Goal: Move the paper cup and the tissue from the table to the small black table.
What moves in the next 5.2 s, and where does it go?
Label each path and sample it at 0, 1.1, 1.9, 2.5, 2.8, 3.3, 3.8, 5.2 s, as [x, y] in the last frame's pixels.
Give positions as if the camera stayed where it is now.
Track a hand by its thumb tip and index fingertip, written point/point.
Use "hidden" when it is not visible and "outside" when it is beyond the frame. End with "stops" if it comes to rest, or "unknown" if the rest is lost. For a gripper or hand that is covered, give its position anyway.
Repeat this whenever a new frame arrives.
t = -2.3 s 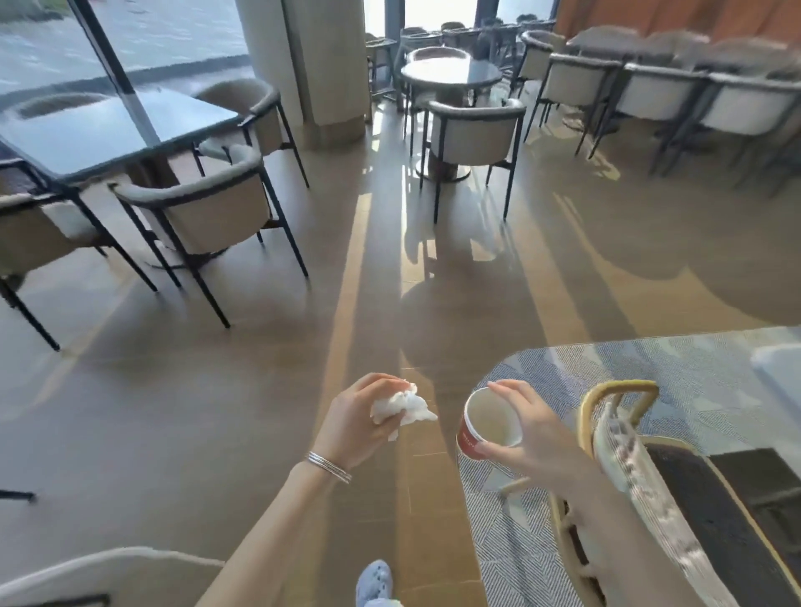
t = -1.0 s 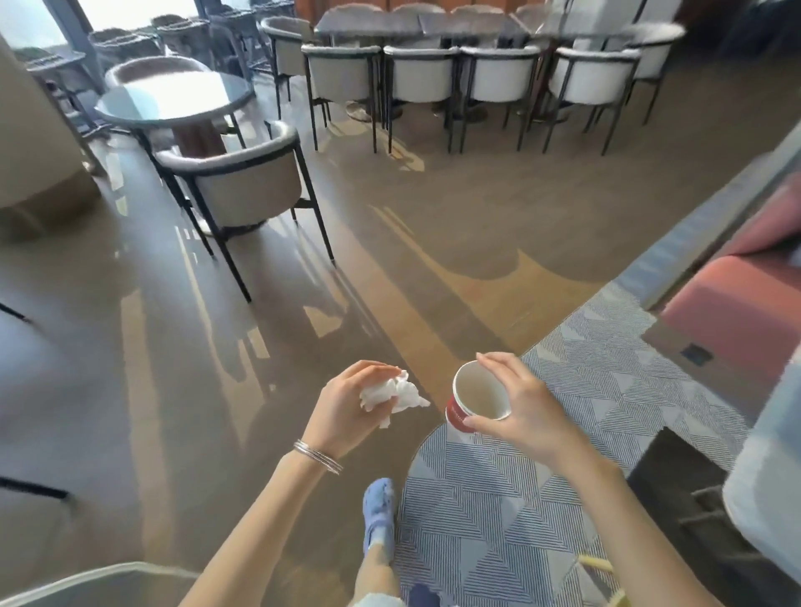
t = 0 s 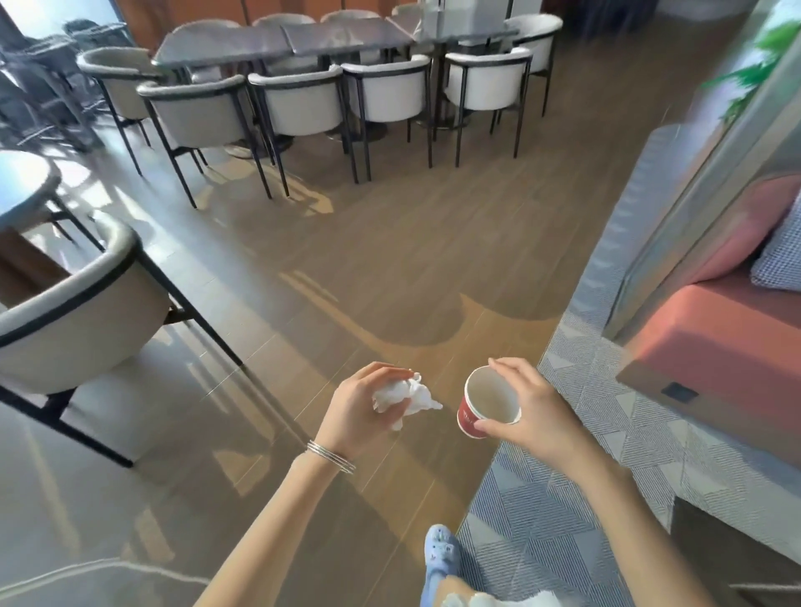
red and white paper cup: [487, 402] [485, 136] [523, 79] [523, 50] [527, 40] [550, 27] [559, 25] outside
crumpled white tissue: [405, 397] [443, 141] [490, 86] [494, 59] [502, 47] [526, 31] [536, 30] [584, 4]
left hand: [407, 400]/[414, 376] [444, 143]/[447, 132] [489, 88]/[493, 79] [494, 61]/[498, 54] [502, 48]/[505, 42] [526, 32]/[529, 26] [537, 30]/[539, 26] [583, 5]/[586, 0]
right hand: [470, 422]/[484, 353] [476, 142]/[491, 118] [516, 83]/[526, 67] [517, 52]/[527, 41] [522, 43]/[532, 32] [545, 28]/[554, 19] [554, 26]/[562, 19] outside

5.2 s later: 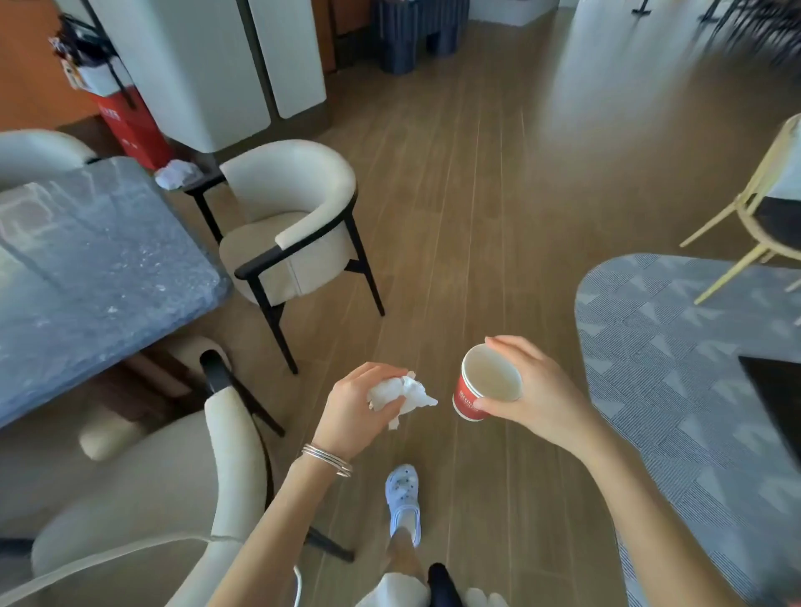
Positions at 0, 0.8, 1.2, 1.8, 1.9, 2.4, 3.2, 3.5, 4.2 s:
red and white paper cup: [484, 382] [470, 173] [486, 105] [468, 62] [465, 47] [457, 42] [441, 7] outside outside
crumpled white tissue: [402, 395] [419, 184] [445, 115] [433, 76] [432, 62] [428, 49] [417, 19] outside outside
left hand: [403, 397]/[409, 374] [419, 186]/[421, 173] [444, 118]/[448, 106] [432, 77]/[434, 69] [431, 64]/[433, 55] [428, 51]/[430, 44] [417, 21]/[418, 15] outside outside
right hand: [472, 400]/[482, 333] [462, 179]/[469, 152] [480, 110]/[484, 88] [464, 65]/[466, 50] [460, 50]/[463, 35] [453, 45]/[456, 33] [437, 9]/outside outside outside

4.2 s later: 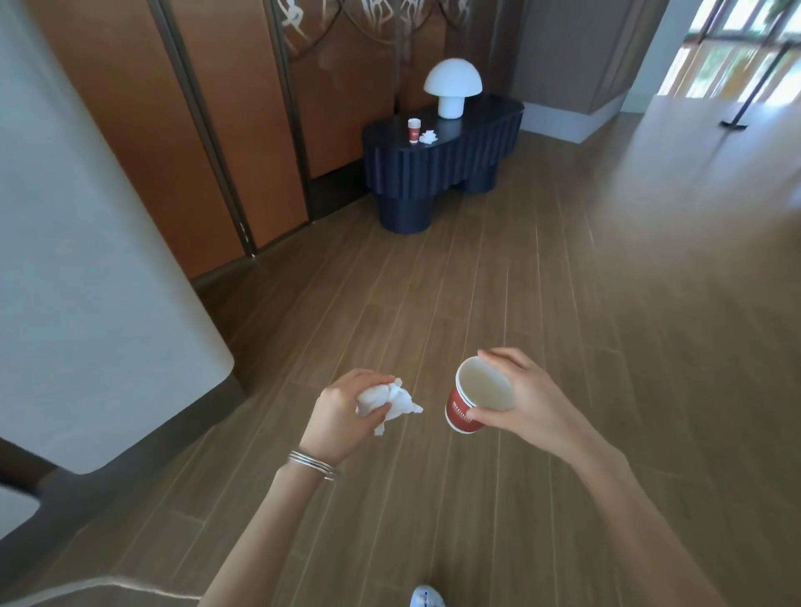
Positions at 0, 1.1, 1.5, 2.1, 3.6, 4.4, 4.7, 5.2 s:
red and white paper cup: [478, 394] [456, 184] [466, 149] [453, 120] [418, 88] [412, 121] stops
crumpled white tissue: [389, 402] [414, 189] [430, 155] [423, 125] [403, 100] [396, 110] [394, 112] [402, 101]
left hand: [390, 405]/[396, 381] [414, 191]/[417, 179] [431, 157]/[432, 148] [426, 124]/[424, 120] [403, 99]/[403, 97] [396, 112]/[396, 105] [394, 112]/[394, 110] [402, 102]/[402, 98]
right hand: [463, 411]/[474, 346] [450, 187]/[456, 166] [460, 151]/[464, 135] [448, 122]/[450, 110] [414, 89]/[416, 83] [410, 123]/[411, 117] [408, 125]/[409, 117] [431, 112]/[433, 107]

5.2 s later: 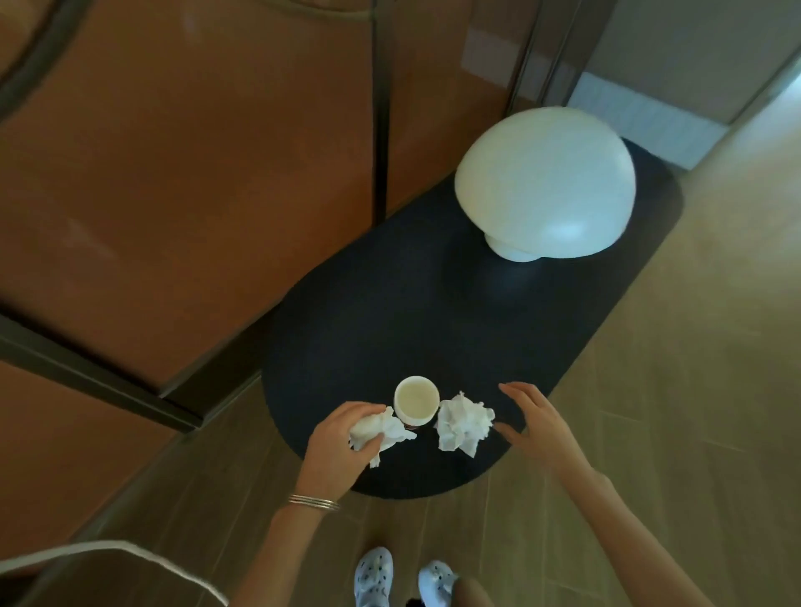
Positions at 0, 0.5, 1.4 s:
crumpled white tissue: [382, 432] [499, 425] [478, 420]
left hand: [381, 435]/[384, 407] [502, 432]/[500, 408] [482, 440]/[457, 407]
right hand: [494, 425]/[501, 385] [547, 420]/[539, 386] [501, 417]/[485, 398]

